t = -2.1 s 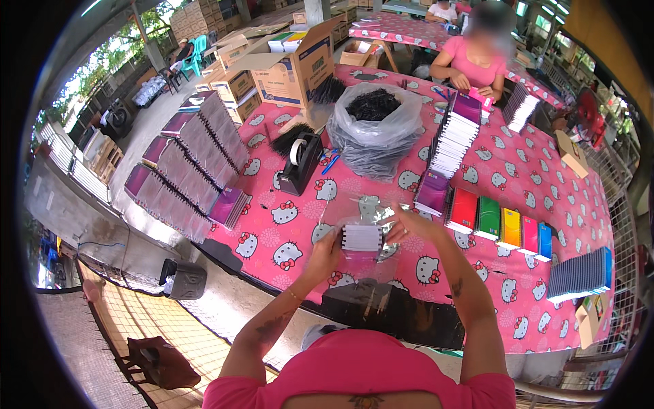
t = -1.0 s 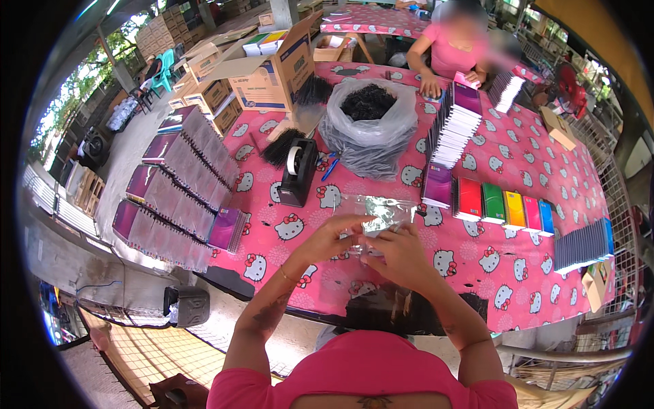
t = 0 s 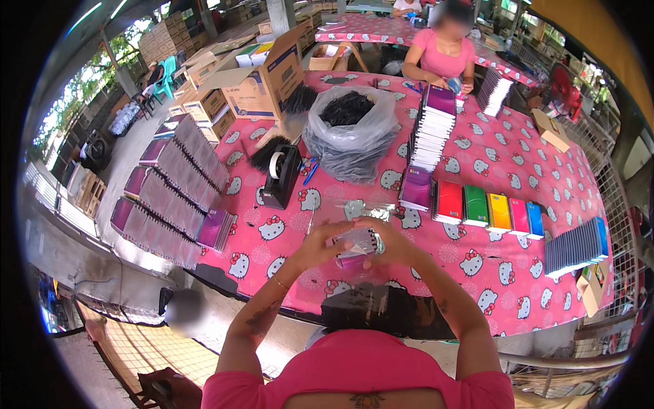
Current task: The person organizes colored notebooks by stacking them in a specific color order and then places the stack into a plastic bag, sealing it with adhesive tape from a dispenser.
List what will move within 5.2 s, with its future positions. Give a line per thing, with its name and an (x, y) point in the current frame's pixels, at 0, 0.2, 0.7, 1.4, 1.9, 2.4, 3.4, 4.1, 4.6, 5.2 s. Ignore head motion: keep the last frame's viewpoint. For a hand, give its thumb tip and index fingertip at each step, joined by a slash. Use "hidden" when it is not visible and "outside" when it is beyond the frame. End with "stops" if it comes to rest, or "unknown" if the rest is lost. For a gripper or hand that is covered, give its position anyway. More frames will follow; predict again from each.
plastic-wrapped notebook bundle: (357, 249) (361, 251) (360, 241) (357, 244) (352, 250) (359, 247) (373, 245) (368, 247) (353, 248) (364, 249)
left hand: (352, 250)/(354, 229) (353, 255)/(358, 238) (355, 236)/(357, 222) (354, 248)/(354, 227) (271, 187)/(268, 187) (289, 192)/(288, 191) (364, 258)/(352, 231) (264, 189)/(262, 186) (262, 198)/(260, 196) (348, 241)/(354, 236)
right hand: (364, 250)/(358, 226) (368, 255)/(361, 236) (363, 244)/(366, 222) (362, 249)/(362, 232) (364, 243)/(371, 222) (367, 243)/(375, 224) (382, 256)/(368, 249) (358, 258)/(363, 238) (344, 254)/(353, 239) (372, 247)/(383, 224)

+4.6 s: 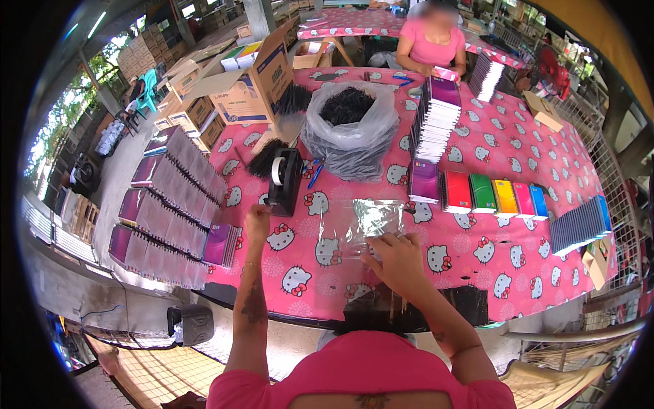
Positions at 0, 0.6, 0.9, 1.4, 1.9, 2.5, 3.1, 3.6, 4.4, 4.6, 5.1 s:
plastic-wrapped notebook bundle: (376, 251) (389, 251) (393, 257) (392, 251) (395, 260) (387, 249) (385, 251) (381, 250) (222, 234) (241, 236) (241, 236)
pink spiral notebook: (523, 198) (523, 198) (523, 198) (523, 198) (523, 198) (523, 198) (523, 198) (523, 198) (523, 198) (523, 198) (543, 199)
left hand: (270, 206)/(267, 204) (370, 243)/(376, 238) (391, 243)/(397, 239) (383, 244)/(380, 220) (385, 258)/(393, 243) (317, 200)/(303, 191) (266, 200)/(262, 201) (387, 232)/(386, 234) (232, 241)/(212, 218) (306, 225)/(288, 202) (525, 222)/(531, 212)
right hand: (367, 258)/(374, 241) (396, 248)/(405, 224) (399, 276)/(397, 252) (395, 243)/(394, 222) (400, 259)/(400, 240) (397, 246)/(402, 231) (397, 246)/(401, 231) (394, 246)/(401, 225) (393, 253)/(391, 241) (461, 243)/(468, 229) (540, 225)/(543, 212)

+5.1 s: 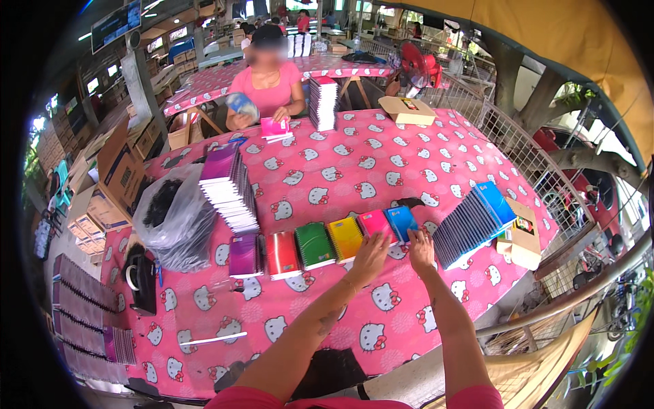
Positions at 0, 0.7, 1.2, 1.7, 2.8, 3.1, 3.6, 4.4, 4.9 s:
stack of assorted colored notebooks: hidden (352, 313) (350, 316) (350, 312) (355, 317) (346, 317) (354, 318) (342, 317) (241, 357)
blue spiral notebook: (403, 222) (364, 303) hidden hidden hidden hidden hidden hidden hidden
pink spiral notebook: (376, 226) (347, 318) hidden hidden hidden hidden hidden hidden hidden
green spiral notebook: (315, 243) (325, 238) (347, 311) (347, 302) (367, 308) (367, 308) hidden hidden hidden
yellow spiral notebook: (346, 236) (360, 234) (367, 322) (367, 322) hidden hidden hidden hidden hidden
red spiral notebook: (282, 254) (282, 254) (282, 254) (282, 254) (354, 318) (342, 319) (342, 319) hidden hidden
yellow spiral notebook: hidden hidden (343, 241) (343, 241) (343, 241) (338, 243) (361, 318) hidden hidden
pink spiral notebook: hidden (384, 232) (384, 232) (384, 232) (384, 232) (382, 238) (376, 304) hidden hidden
purple spiral notebook: (243, 255) (243, 255) (243, 255) (243, 255) (243, 255) (243, 255) (243, 255) (346, 316) (238, 350)
left hand: (376, 252)/(379, 239) (329, 261)/(325, 248) (337, 340)/(347, 327) (349, 330)/(357, 317) (355, 311)/(354, 297) (333, 252)/(336, 245) (293, 291)/(288, 282) (332, 315)/(321, 294) (247, 379)/(234, 358)
right hand: (407, 242)/(405, 227) (369, 253)/(363, 243) (374, 285)/(372, 275) (360, 269)/(358, 258) (382, 270)/(380, 257) (389, 252)/(387, 242) (384, 296)/(385, 286) (354, 308)/(356, 303) (253, 338)/(251, 329)

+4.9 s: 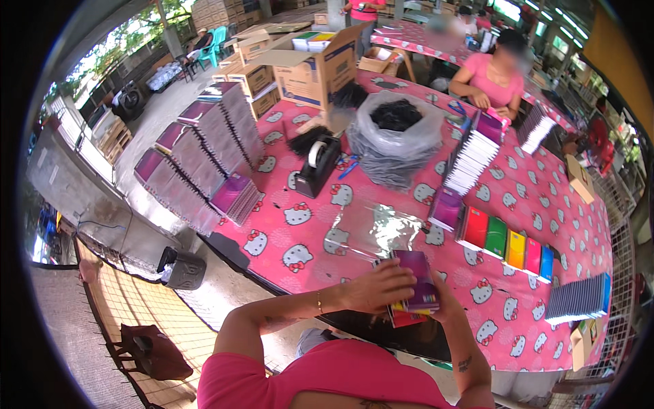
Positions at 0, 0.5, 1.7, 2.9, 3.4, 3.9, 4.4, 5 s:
stack of assorted colored notebooks: (413, 286) (366, 261) (369, 249) stops
clear plastic wrapping sheet: (374, 232) (374, 232) (374, 232) (370, 244) (371, 235) (372, 234) (367, 247) (364, 247)
left hand: (388, 308)/(412, 284) (358, 276)/(358, 239) (361, 232)/(343, 243) (332, 263)/(338, 259) (373, 215)/(373, 212) (375, 216)/(377, 210) (364, 254)/(369, 250) (360, 256)/(369, 246)
right hand: (431, 277)/(421, 268) (357, 276)/(389, 241) (381, 253)/(382, 253) (384, 284)/(387, 275) (348, 274)/(356, 255) (351, 276)/(355, 255) (352, 274)/(357, 258) (396, 256)/(405, 239)

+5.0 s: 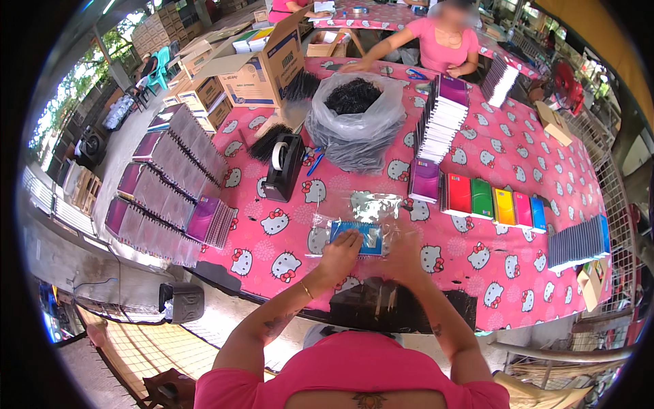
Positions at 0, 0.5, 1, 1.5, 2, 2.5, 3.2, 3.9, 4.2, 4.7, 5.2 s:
left hand: (353, 249)/(360, 236) (273, 181)/(269, 180) (273, 175)/(273, 176) (263, 197)/(257, 199) (355, 242)/(340, 241) (340, 241)/(341, 227) (268, 190)/(271, 192) (330, 226)/(337, 220) (356, 223)/(365, 222) (350, 229)/(350, 206) (347, 243)/(351, 223)
right hand: (390, 242)/(395, 223) (367, 261)/(369, 243) (368, 260)/(370, 244) (368, 261)/(369, 244) (363, 262)/(367, 242) (383, 194)/(375, 209) (350, 244)/(349, 230) (354, 244)/(365, 219) (366, 261)/(363, 236) (361, 231)/(356, 212) (362, 242)/(359, 224)

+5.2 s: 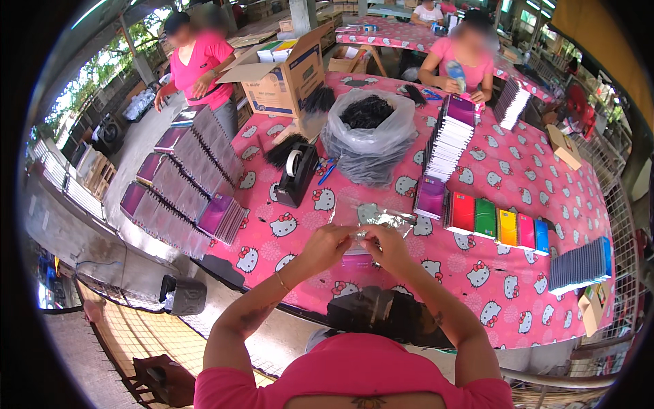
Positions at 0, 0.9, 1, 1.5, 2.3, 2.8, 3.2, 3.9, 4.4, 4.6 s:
clear plastic wrapping sheet: (358, 245) (358, 244) (354, 244) (352, 244) (367, 236) (361, 248) (355, 250) (368, 253) (366, 243) (363, 250)
left hand: (349, 249)/(354, 231) (279, 196)/(280, 197) (271, 196)/(269, 199) (357, 229)/(357, 226) (346, 248)/(338, 232) (281, 194)/(282, 195) (342, 238)/(350, 230) (369, 243)/(379, 229) (357, 247)/(361, 229) (354, 257)/(362, 240)
right hand: (363, 249)/(361, 233) (367, 239)/(374, 222) (363, 239)/(370, 222) (365, 240)/(374, 218) (377, 254)/(376, 239) (362, 264)/(367, 235) (348, 257)/(359, 242) (364, 276)/(366, 255) (370, 242)/(373, 220) (371, 260)/(370, 238)

